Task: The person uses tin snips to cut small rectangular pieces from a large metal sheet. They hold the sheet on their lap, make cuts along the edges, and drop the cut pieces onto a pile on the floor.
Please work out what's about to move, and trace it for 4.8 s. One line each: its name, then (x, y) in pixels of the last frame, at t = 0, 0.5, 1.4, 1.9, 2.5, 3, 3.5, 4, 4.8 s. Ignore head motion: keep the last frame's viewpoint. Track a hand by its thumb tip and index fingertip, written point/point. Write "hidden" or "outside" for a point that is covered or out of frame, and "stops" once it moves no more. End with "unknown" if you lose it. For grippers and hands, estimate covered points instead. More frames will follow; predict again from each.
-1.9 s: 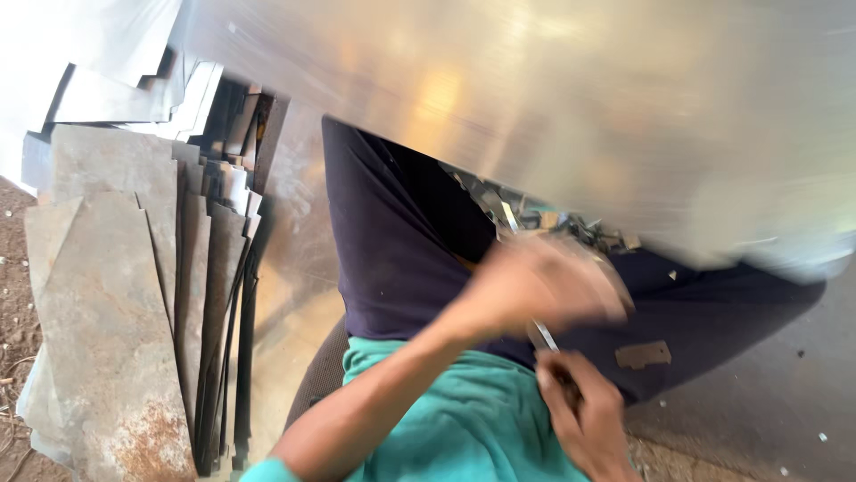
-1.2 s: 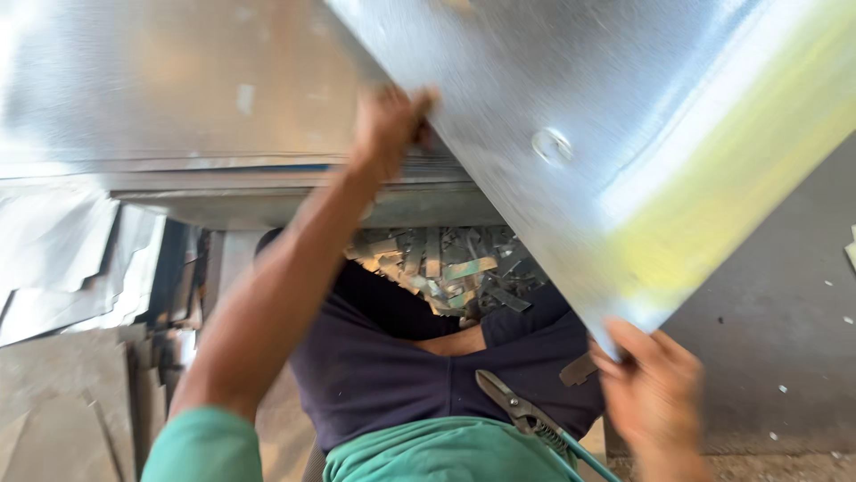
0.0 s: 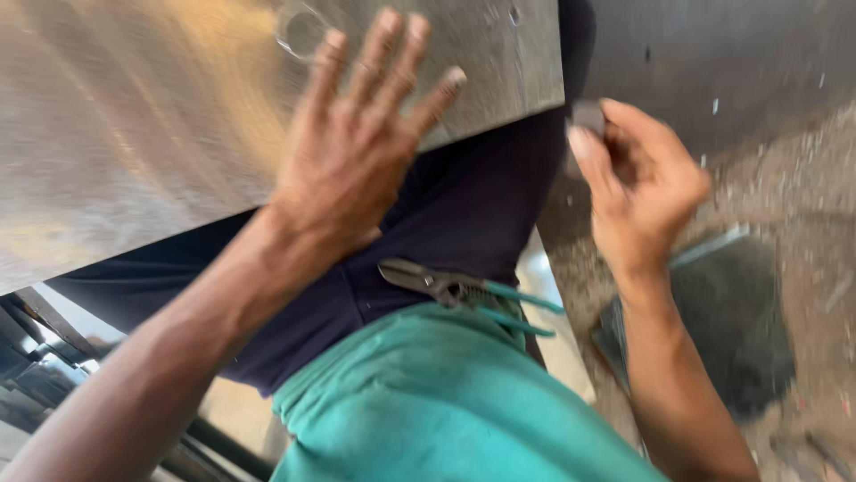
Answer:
large shiny metal sheet: (241, 100) (273, 100) (264, 112) (246, 107) (192, 220) (130, 242) (126, 235) (198, 59) (186, 95)
tin snips with teal handles: (461, 291) (461, 291) (461, 291) (461, 291) (522, 291) (345, 279) (379, 222) (436, 184) (401, 168)
small brown metal template: (587, 118) (463, 137) (474, 142) (485, 153) stops
left hand: (377, 154)/(461, 68) (401, 112)/(455, 43) (414, 112)/(450, 39) (423, 142)/(462, 71) (209, 291)/(193, 251) (244, 337)/(251, 311) (168, 315)/(167, 273) (365, 90)/(372, 74) (343, 130)/(351, 126)
right hand: (578, 149)/(594, 123) (459, 116)/(468, 98) (464, 131)/(469, 127) (494, 155)/(505, 130) (525, 305)/(515, 295) (438, 324)/(391, 288) (456, 260)/(449, 246) (438, 282)/(410, 237) (389, 247)/(381, 240)

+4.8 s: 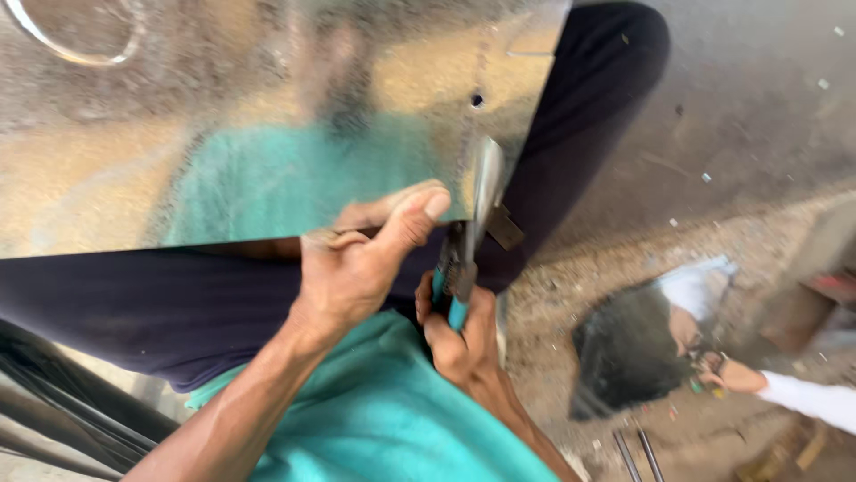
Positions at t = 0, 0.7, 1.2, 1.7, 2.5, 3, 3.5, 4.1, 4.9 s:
large shiny metal sheet: (261, 114) (273, 81) (236, 47) (321, 29) outside (196, 158) (173, 219) (168, 246) (225, 33)
tin snips with teal handles: (468, 241) (536, 209) (563, 260) (624, 269) (597, 183) (496, 329) (310, 390) (341, 334) (497, 234)
left hand: (437, 210)/(436, 192) (466, 247)/(463, 227) (491, 108)/(472, 78) (500, 204)/(475, 125) (582, 119)/(580, 93) (231, 277)/(219, 246) (264, 349)/(222, 294) (235, 371)/(212, 295) (449, 149)/(451, 129)
right hand: (437, 327)/(426, 311) (492, 282)/(487, 250) (531, 317)/(532, 306) (546, 327)/(534, 307) (506, 263)/(489, 244) (545, 360)/(515, 319) (463, 372)/(423, 320) (485, 312)/(481, 298) (469, 314)/(454, 279)

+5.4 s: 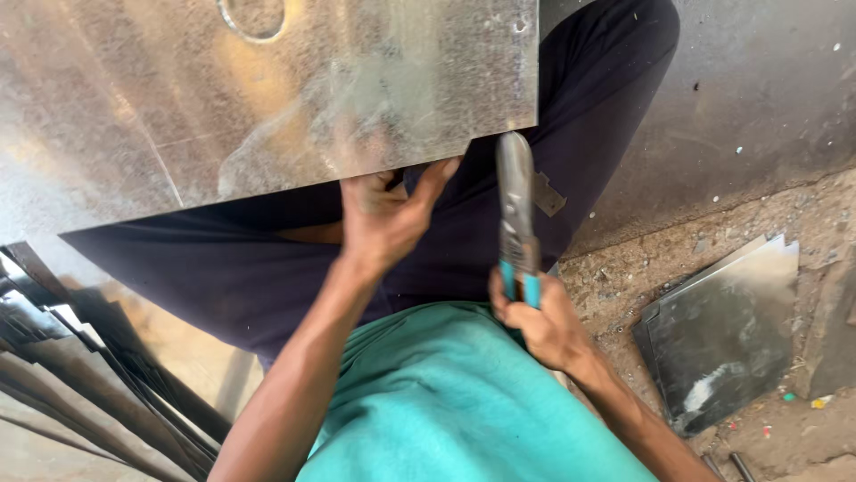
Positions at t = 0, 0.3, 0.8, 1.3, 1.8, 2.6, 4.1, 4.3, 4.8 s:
large shiny metal sheet: (261, 94) (262, 106) (309, 142) (326, 133) (273, 125) (299, 128) (145, 271) (159, 260) (136, 270)
tin snips with teal handles: (518, 225) (573, 247) (508, 243) (523, 220) (478, 206) (592, 253) (391, 269) (387, 251) (497, 340)
left hand: (445, 178)/(434, 149) (156, 205)/(162, 207) (360, 208)/(382, 197) (361, 195)/(376, 178) (450, 145)/(449, 128) (20, 384)/(43, 334) (314, 244)/(318, 216) (327, 240)/(332, 210) (362, 323)/(352, 289)
right hand: (507, 314)/(496, 305) (568, 325)/(551, 316) (540, 325)/(513, 294) (563, 272)/(562, 269) (428, 310)/(422, 292) (535, 310)/(523, 301) (377, 385)/(377, 367) (374, 356)/(376, 347) (517, 377)/(524, 352)

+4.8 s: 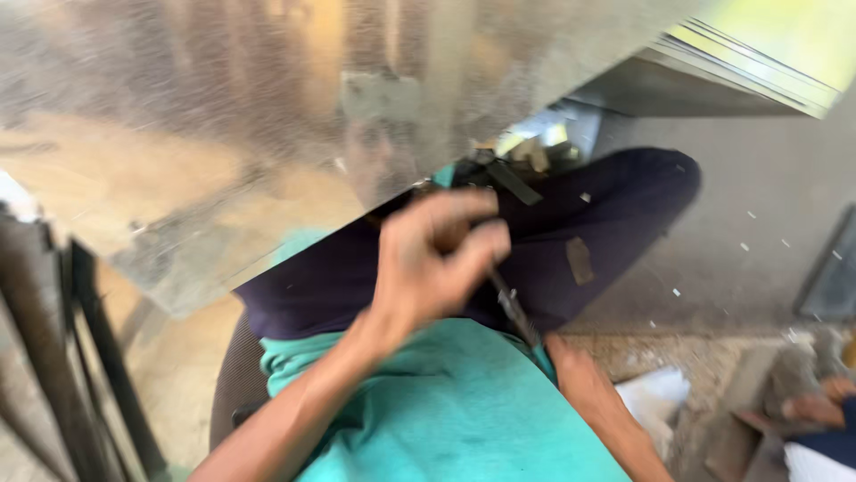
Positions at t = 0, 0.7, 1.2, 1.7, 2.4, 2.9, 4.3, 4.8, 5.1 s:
large shiny metal sheet: (281, 107) (266, 170) (324, 99) (351, 90) (339, 100) (351, 95) (512, 67) (526, 63) (506, 83)
tin snips with teal handles: (519, 321) (505, 303) (494, 288) (494, 288) (494, 288) (494, 288) (561, 268) (561, 240) (561, 294)
small brown metal template: (579, 260) (579, 260) (530, 211) (536, 133) (557, 162) (553, 117) (593, 232) stops
left hand: (491, 238)/(480, 208) (114, 363)/(108, 347) (389, 202)/(385, 208) (452, 185)/(457, 208) (461, 170)/(455, 212) (459, 188)/(460, 216) (634, 127)/(608, 98) (638, 124)/(615, 72) (594, 174)/(590, 159)
right hand: (540, 355)/(545, 336) (465, 225)/(459, 231) (511, 225)/(540, 192) (557, 144)/(557, 132) (574, 161)/(561, 149) (565, 134)/(557, 129) (577, 331)/(544, 284) (560, 299)/(541, 284) (542, 339)/(534, 325)

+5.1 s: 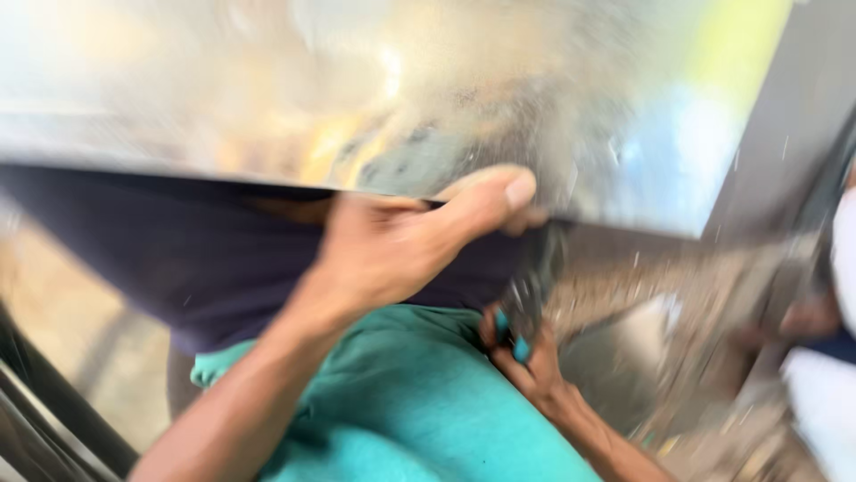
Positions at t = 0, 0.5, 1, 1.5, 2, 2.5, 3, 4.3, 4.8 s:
large shiny metal sheet: (388, 94) (270, 129) (228, 156) (281, 137) (249, 150) (180, 133) (21, 168) (289, 38) (251, 53)
tin snips with teal handles: (528, 297) (443, 277) (440, 262) (436, 274) (409, 224) (536, 220) (385, 175) (446, 238) (447, 204)
left hand: (502, 196)/(499, 178) (254, 285)/(262, 278) (243, 311)/(253, 301) (297, 323)/(307, 322) (275, 320)/(277, 319) (261, 291)/(263, 293) (65, 318)/(73, 266) (432, 130)/(433, 117) (418, 151)/(417, 136)
right hand: (502, 349)/(495, 334) (463, 374)/(422, 322) (444, 364)/(433, 336) (423, 365)/(408, 338) (436, 312)/(429, 299) (510, 294)/(496, 289) (397, 298)/(371, 262) (417, 303)/(410, 244) (399, 271)/(391, 267)

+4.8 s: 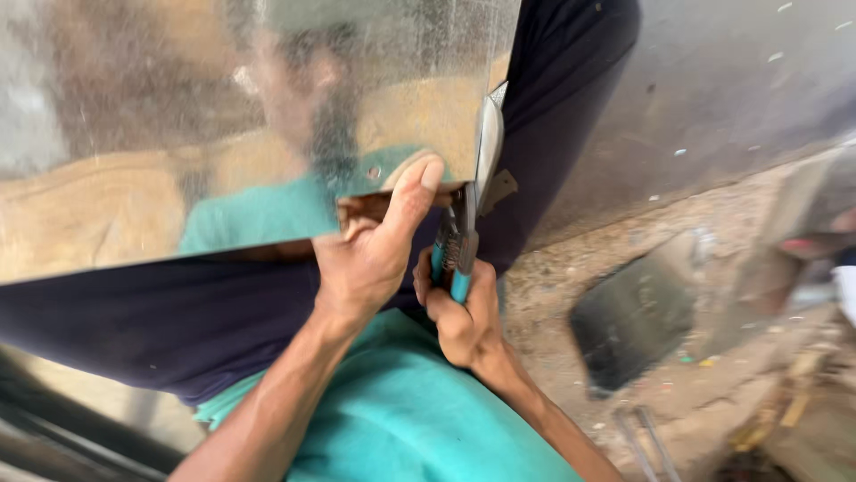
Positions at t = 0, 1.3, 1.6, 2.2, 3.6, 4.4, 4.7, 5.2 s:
large shiny metal sheet: (241, 120) (132, 211) (85, 140) outside hidden hidden hidden hidden
tin snips with teal handles: (468, 208) (459, 232) (505, 270) (481, 283) stops
small brown metal template: (500, 189) (500, 189) (500, 189) (500, 189) (500, 189) (500, 189) (500, 189) (689, 212)
left hand: (435, 186)/(431, 166) (274, 245)/(259, 238) (305, 244)/(298, 230) outside outside unknown
right hand: (434, 307)/(425, 302) (478, 330)/(477, 317) (508, 320)/(516, 294) (429, 218)/(424, 231) outside outside (595, 259)/(597, 221) (704, 245)/(725, 228)

